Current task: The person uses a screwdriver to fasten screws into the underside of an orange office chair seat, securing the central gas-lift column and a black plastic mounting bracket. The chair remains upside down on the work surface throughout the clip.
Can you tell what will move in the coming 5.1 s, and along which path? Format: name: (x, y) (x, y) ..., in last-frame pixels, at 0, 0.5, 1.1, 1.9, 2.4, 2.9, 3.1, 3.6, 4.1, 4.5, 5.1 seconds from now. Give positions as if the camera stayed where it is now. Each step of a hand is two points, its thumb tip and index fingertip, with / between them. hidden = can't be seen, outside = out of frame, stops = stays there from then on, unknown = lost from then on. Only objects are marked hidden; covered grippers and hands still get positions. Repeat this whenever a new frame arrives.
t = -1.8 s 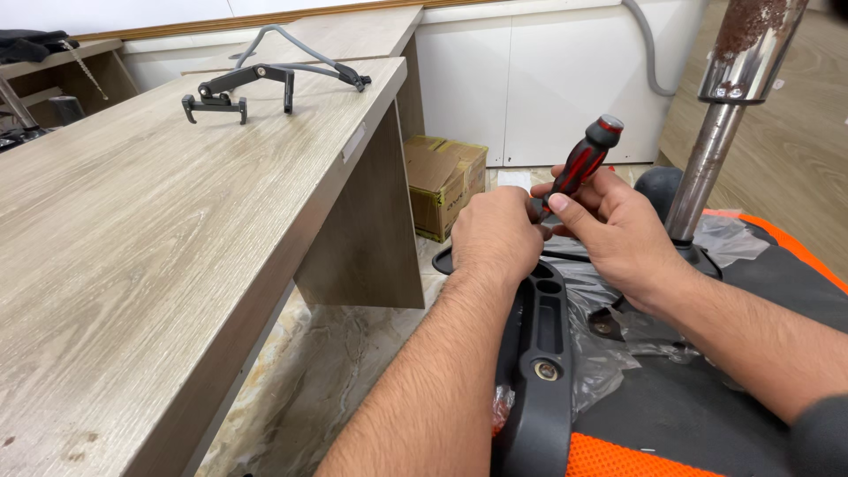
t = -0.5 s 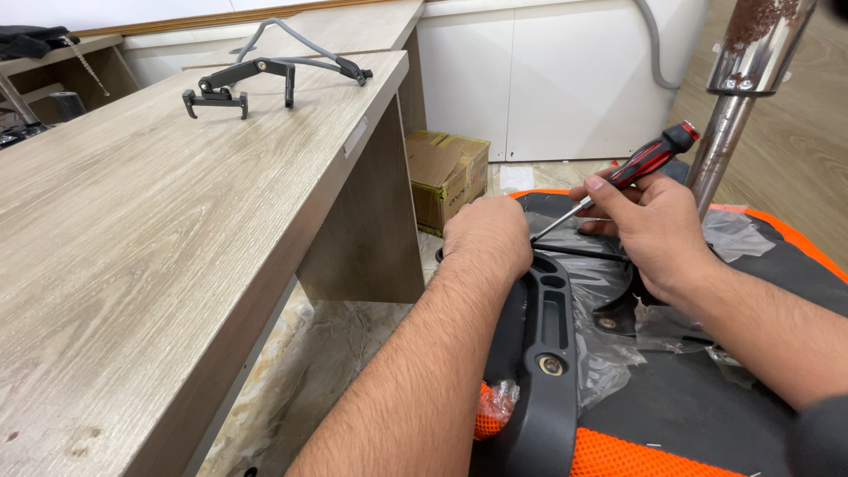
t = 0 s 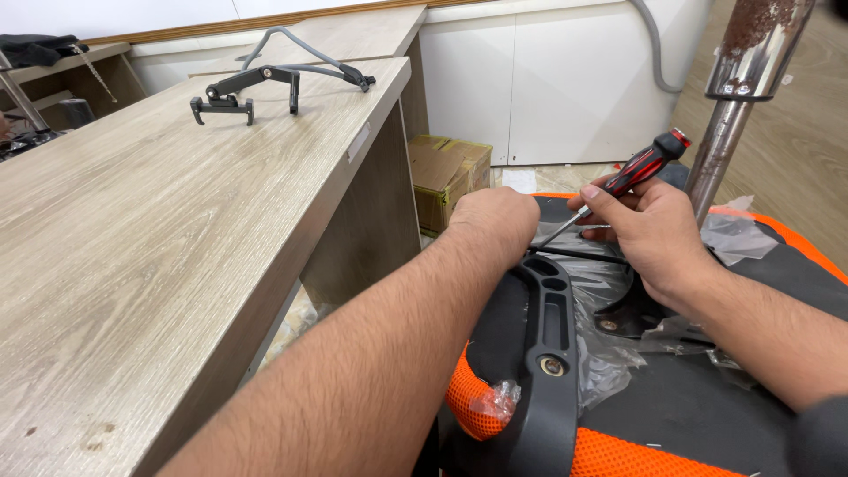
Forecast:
left hand: (508, 248)/(512, 237) (520, 239)/(521, 237) (519, 259)/(522, 256) (512, 265)/(518, 255) (513, 258)/(518, 250) (528, 256)/(527, 249) (515, 263)/(518, 254) (511, 260)/(516, 250) (521, 260)/(524, 236) (515, 257)/(519, 238) (523, 247)/(518, 236)

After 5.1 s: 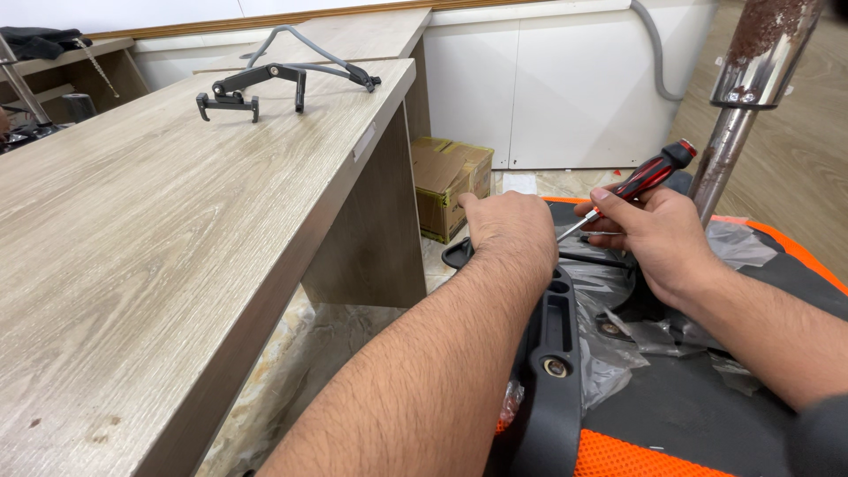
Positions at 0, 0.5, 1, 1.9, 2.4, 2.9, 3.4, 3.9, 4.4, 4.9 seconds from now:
red and black screwdriver: (629, 188) (630, 188) (630, 189) (620, 210) (602, 247) (609, 248) (620, 248) (609, 245) (616, 238) (621, 242)
right hand: (600, 190)/(594, 201) (599, 190)/(591, 202) (609, 181)/(598, 200) (585, 222)/(580, 214) (568, 261)/(562, 245) (579, 254)/(576, 242) (586, 251)/(585, 243) (577, 250)/(566, 245) (572, 242)/(563, 244) (579, 247)/(565, 248)

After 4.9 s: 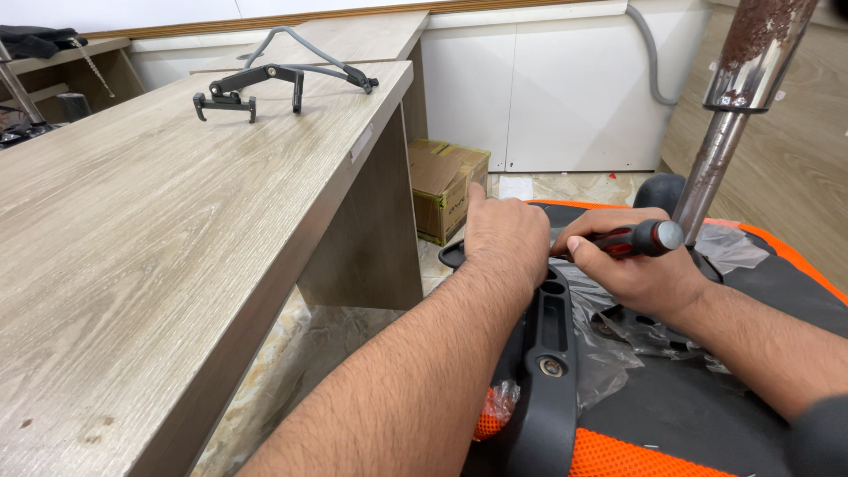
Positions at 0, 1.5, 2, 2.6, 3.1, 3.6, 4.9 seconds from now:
red and black screwdriver: (616, 242) (625, 240) (629, 241) (689, 183) (664, 203) (657, 211) (716, 197)
left hand: (522, 256)/(518, 250) (529, 254)/(521, 257) (535, 248)/(529, 249) (576, 215)/(557, 218) (596, 195)/(584, 206) (614, 199)/(601, 210) (561, 223)/(554, 228)
right hand: (575, 247)/(561, 248) (581, 242)/(568, 245) (580, 242)/(572, 240) (675, 148)/(655, 163) (617, 191)/(608, 187) (609, 213)/(605, 193) (691, 150)/(665, 181)

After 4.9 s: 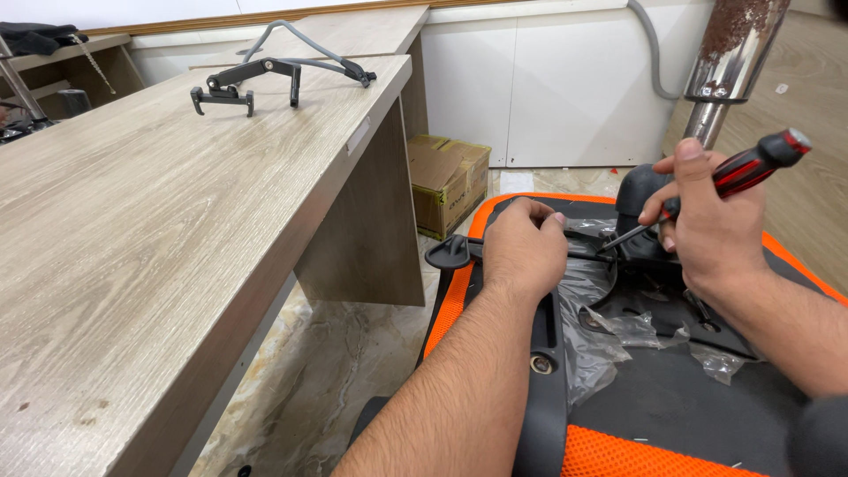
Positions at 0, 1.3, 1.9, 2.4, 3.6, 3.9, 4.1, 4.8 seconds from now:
red and black screwdriver: (713, 188) (714, 191) (716, 189) (718, 185) (753, 169) (676, 188) (629, 213) (633, 226)
left hand: (558, 216)/(551, 220) (534, 262)/(503, 243) (537, 266)/(504, 244) (560, 225)/(537, 219) (580, 211)/(568, 211) (589, 208)/(579, 208) (578, 198)/(575, 198) (567, 207)/(564, 202)
right hand: (688, 142)/(662, 173) (698, 142)/(661, 179) (700, 141)/(662, 178) (700, 139)/(663, 177) (736, 127)/(691, 163) (624, 173)/(626, 169) (595, 216)/(593, 194) (603, 232)/(605, 211)

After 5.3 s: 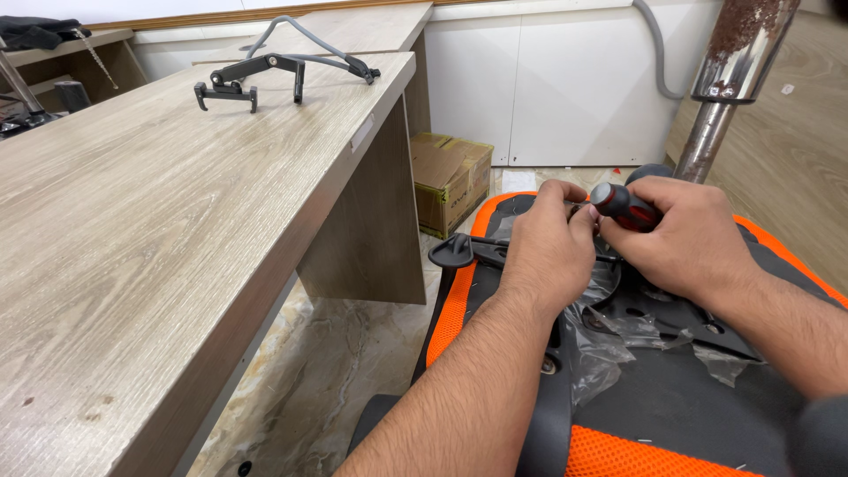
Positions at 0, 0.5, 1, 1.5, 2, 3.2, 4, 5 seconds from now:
red and black screwdriver: (633, 212) (639, 208) (642, 211) (639, 212) (633, 219) (669, 201) (785, 181) (788, 200)
small metal screw: hidden (595, 206) (591, 206) hidden hidden (602, 204) hidden (626, 250)
left hand: (590, 211)/(579, 201) (588, 213)/(580, 212) (583, 211)/(577, 209) (601, 209)/(575, 211) (590, 214)/(574, 218) (602, 212)/(601, 201) (578, 230)/(571, 231) (623, 261)/(644, 244)
right hand: (606, 223)/(626, 223) (607, 214)/(626, 217) (604, 217)/(624, 224) (611, 223)/(620, 224) (596, 234)/(612, 233) (615, 205)/(619, 212) (826, 122)/(781, 147) (835, 162)/(803, 166)

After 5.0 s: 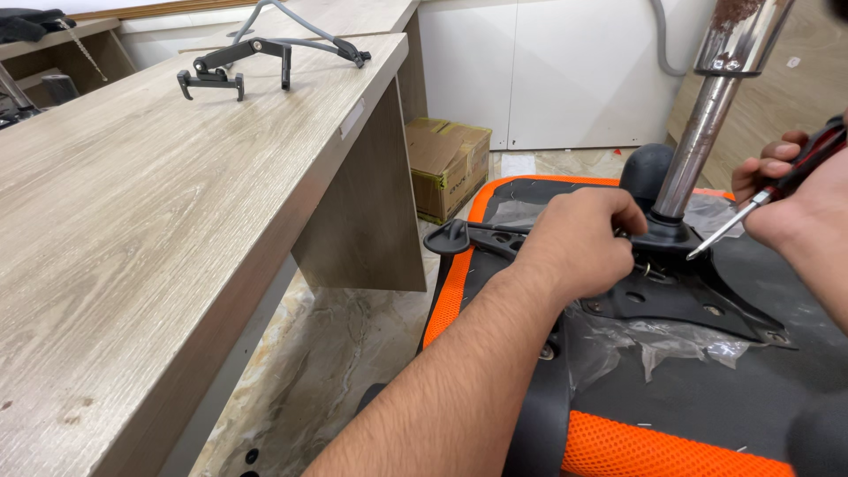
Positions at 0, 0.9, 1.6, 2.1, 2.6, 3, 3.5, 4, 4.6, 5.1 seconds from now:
red and black screwdriver: (787, 180) (768, 185) (836, 252) outside outside outside outside outside outside outside
small metal screw: (620, 235) hidden (632, 240) (640, 235) (660, 256) (656, 244) (656, 244) (653, 245) hidden hidden
left hand: (618, 246)/(638, 228) (635, 266)/(645, 233) (636, 246)/(637, 231) (644, 246)/(645, 229) (662, 269)/(665, 252) (663, 258)/(662, 241) (663, 259)/(659, 240) (661, 260)/(658, 243) (666, 261)/(662, 243) (679, 276)/(680, 258)
right hand: (835, 139)/(802, 145) (822, 110)/(764, 132) outside outside unknown

